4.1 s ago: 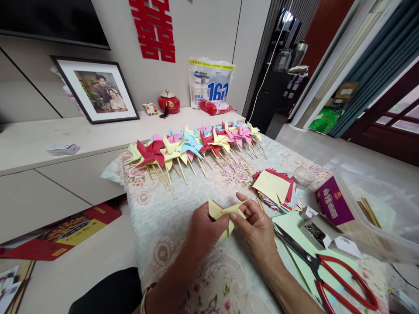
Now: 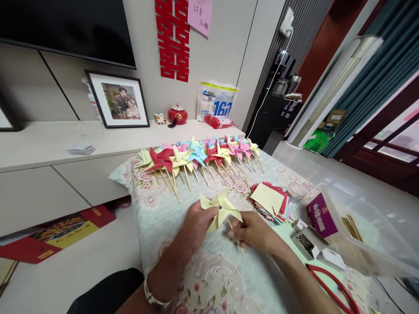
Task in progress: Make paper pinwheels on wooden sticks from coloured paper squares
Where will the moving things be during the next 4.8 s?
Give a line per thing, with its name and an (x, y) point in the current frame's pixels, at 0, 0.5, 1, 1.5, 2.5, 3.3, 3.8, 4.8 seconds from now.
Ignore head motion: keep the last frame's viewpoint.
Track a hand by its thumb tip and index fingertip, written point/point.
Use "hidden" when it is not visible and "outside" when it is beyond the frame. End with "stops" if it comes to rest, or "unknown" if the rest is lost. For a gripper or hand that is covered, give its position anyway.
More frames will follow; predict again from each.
yellow paper pinwheel: (220, 208) (222, 214) (228, 221) (218, 255) (225, 248) (240, 239) (249, 248) (253, 248)
wooden stick: (236, 236) (213, 240) (217, 249) (216, 205) (216, 207) (231, 216) (234, 224) (221, 234)
left hand: (222, 209)/(218, 206) (225, 214)/(221, 211) (233, 225)/(227, 221) (214, 204)/(227, 222) (220, 206)/(221, 203) (234, 217)/(233, 220) (237, 225)/(235, 227) (233, 230)/(240, 234)
right hand: (226, 237)/(236, 234) (237, 221)/(231, 214) (231, 224)/(232, 224) (224, 253)/(218, 250) (233, 247)/(232, 247) (244, 235)/(240, 239) (247, 240)/(242, 240) (246, 236)/(242, 238)

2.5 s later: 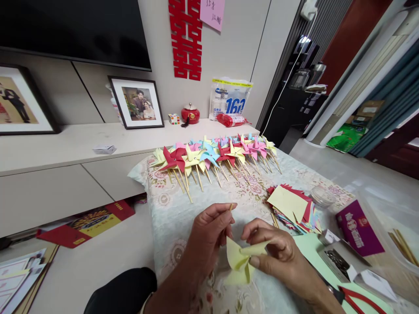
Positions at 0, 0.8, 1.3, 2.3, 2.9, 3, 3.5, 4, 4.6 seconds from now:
yellow paper pinwheel: (242, 260) (261, 253) (272, 266) (276, 266) (275, 265) (274, 264) (272, 262) stops
wooden stick: (231, 212) (248, 224) (253, 233) (238, 244) stops
left hand: (236, 212)/(236, 207) (252, 225)/(250, 228) (256, 235)/(254, 237) (251, 241)/(260, 246) (253, 242)/(261, 249) (253, 242)/(260, 250) (252, 241)/(254, 252) stops
right hand: (251, 260)/(250, 259) (264, 247)/(260, 253) (269, 255)/(263, 255) (268, 249)/(263, 252) (265, 251)/(261, 254) (265, 250)/(261, 253) (264, 251)/(260, 254) (263, 251)/(260, 254) (263, 249)/(258, 251)

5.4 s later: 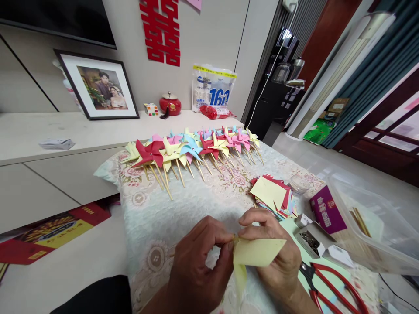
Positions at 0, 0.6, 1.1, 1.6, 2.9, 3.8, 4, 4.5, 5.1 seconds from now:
yellow paper pinwheel: (252, 256) (253, 254) (255, 256) (233, 236) (228, 214) (242, 227) (239, 225) (234, 217) (218, 205)
wooden stick: (213, 246) (210, 247) (200, 249) hidden (215, 250) hidden hidden (220, 260) (215, 258)
left hand: (229, 242)/(237, 252) (229, 242)/(238, 250) (227, 244)/(239, 251) (228, 248)/(235, 247) (232, 233)/(230, 223) (239, 238)/(237, 237) (238, 237)/(236, 233) (239, 237)/(237, 229) (231, 220)/(228, 212)
right hand: (243, 240)/(238, 238) (248, 240)/(238, 238) (247, 237)/(239, 243) (242, 230)/(239, 233) (245, 216)/(237, 206) (244, 216)/(252, 225) (248, 214)/(249, 214) (232, 224)/(246, 191) (237, 221)/(230, 214)

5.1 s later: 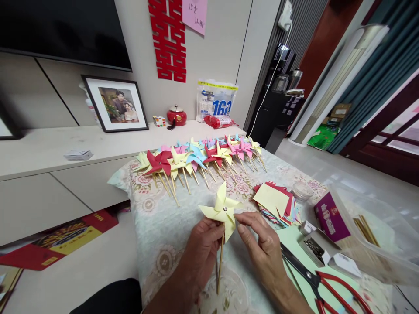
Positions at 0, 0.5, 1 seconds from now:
yellow paper pinwheel: (223, 210) (204, 195) (206, 186)
wooden stick: (220, 260) (214, 230) (220, 218)
left hand: (234, 225)/(231, 217) (214, 209)/(208, 205) (212, 205)/(207, 198)
right hand: (240, 226)/(233, 219) (218, 253)/(220, 260) (226, 243)/(229, 248)

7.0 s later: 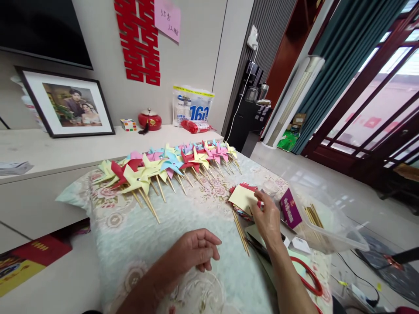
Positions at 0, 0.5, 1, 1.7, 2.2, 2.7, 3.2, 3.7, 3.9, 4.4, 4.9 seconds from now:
yellow paper square: (243, 198) (242, 198) (240, 197) (219, 207) (203, 227) (203, 222) (208, 215) (211, 215) (207, 223) (202, 240) (202, 245)
left hand: (217, 253)/(219, 247) (217, 246)/(217, 242) (216, 248)/(217, 243) (205, 237)/(205, 225) (199, 227)/(199, 215) (201, 222)/(199, 215) (202, 227)/(200, 220) (204, 226)/(200, 219) (195, 215)/(191, 205) (207, 222)/(205, 220) (207, 218)/(203, 221)
right hand: (255, 203)/(253, 192) (258, 214)/(252, 196) (253, 211)/(249, 200) (233, 207)/(232, 213) (215, 220)/(220, 228) (209, 227)/(209, 216) (213, 219)/(215, 211) (218, 215)/(219, 212) (214, 221)/(214, 220) (209, 236)/(206, 237) (210, 236)/(206, 237)

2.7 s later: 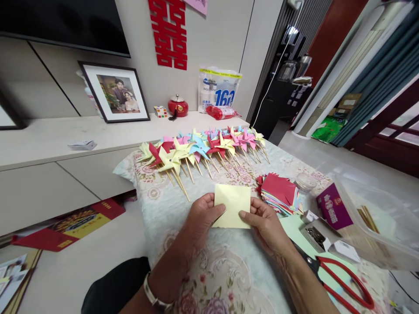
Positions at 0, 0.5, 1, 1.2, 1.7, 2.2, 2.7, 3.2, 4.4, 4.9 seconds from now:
yellow paper square: (232, 206) (237, 201) (239, 201) (236, 208) (230, 223) (230, 228) (229, 229) (243, 195) (230, 227) (228, 217)
left hand: (230, 206)/(226, 199) (231, 211)/(228, 204) (232, 210)/(227, 203) (224, 198)/(219, 189) (236, 207)/(234, 204) (236, 203)/(232, 205) (237, 203)/(234, 207) (213, 184)/(215, 183) (217, 235)/(227, 226) (217, 224)/(225, 213)
right hand: (239, 212)/(237, 201) (243, 205)/(243, 197) (248, 202)/(248, 199) (243, 207)/(243, 206) (237, 220)/(233, 221) (238, 221)/(234, 221) (238, 221)/(233, 220) (257, 209)/(252, 205) (255, 237)/(234, 223) (244, 224)/(234, 218)

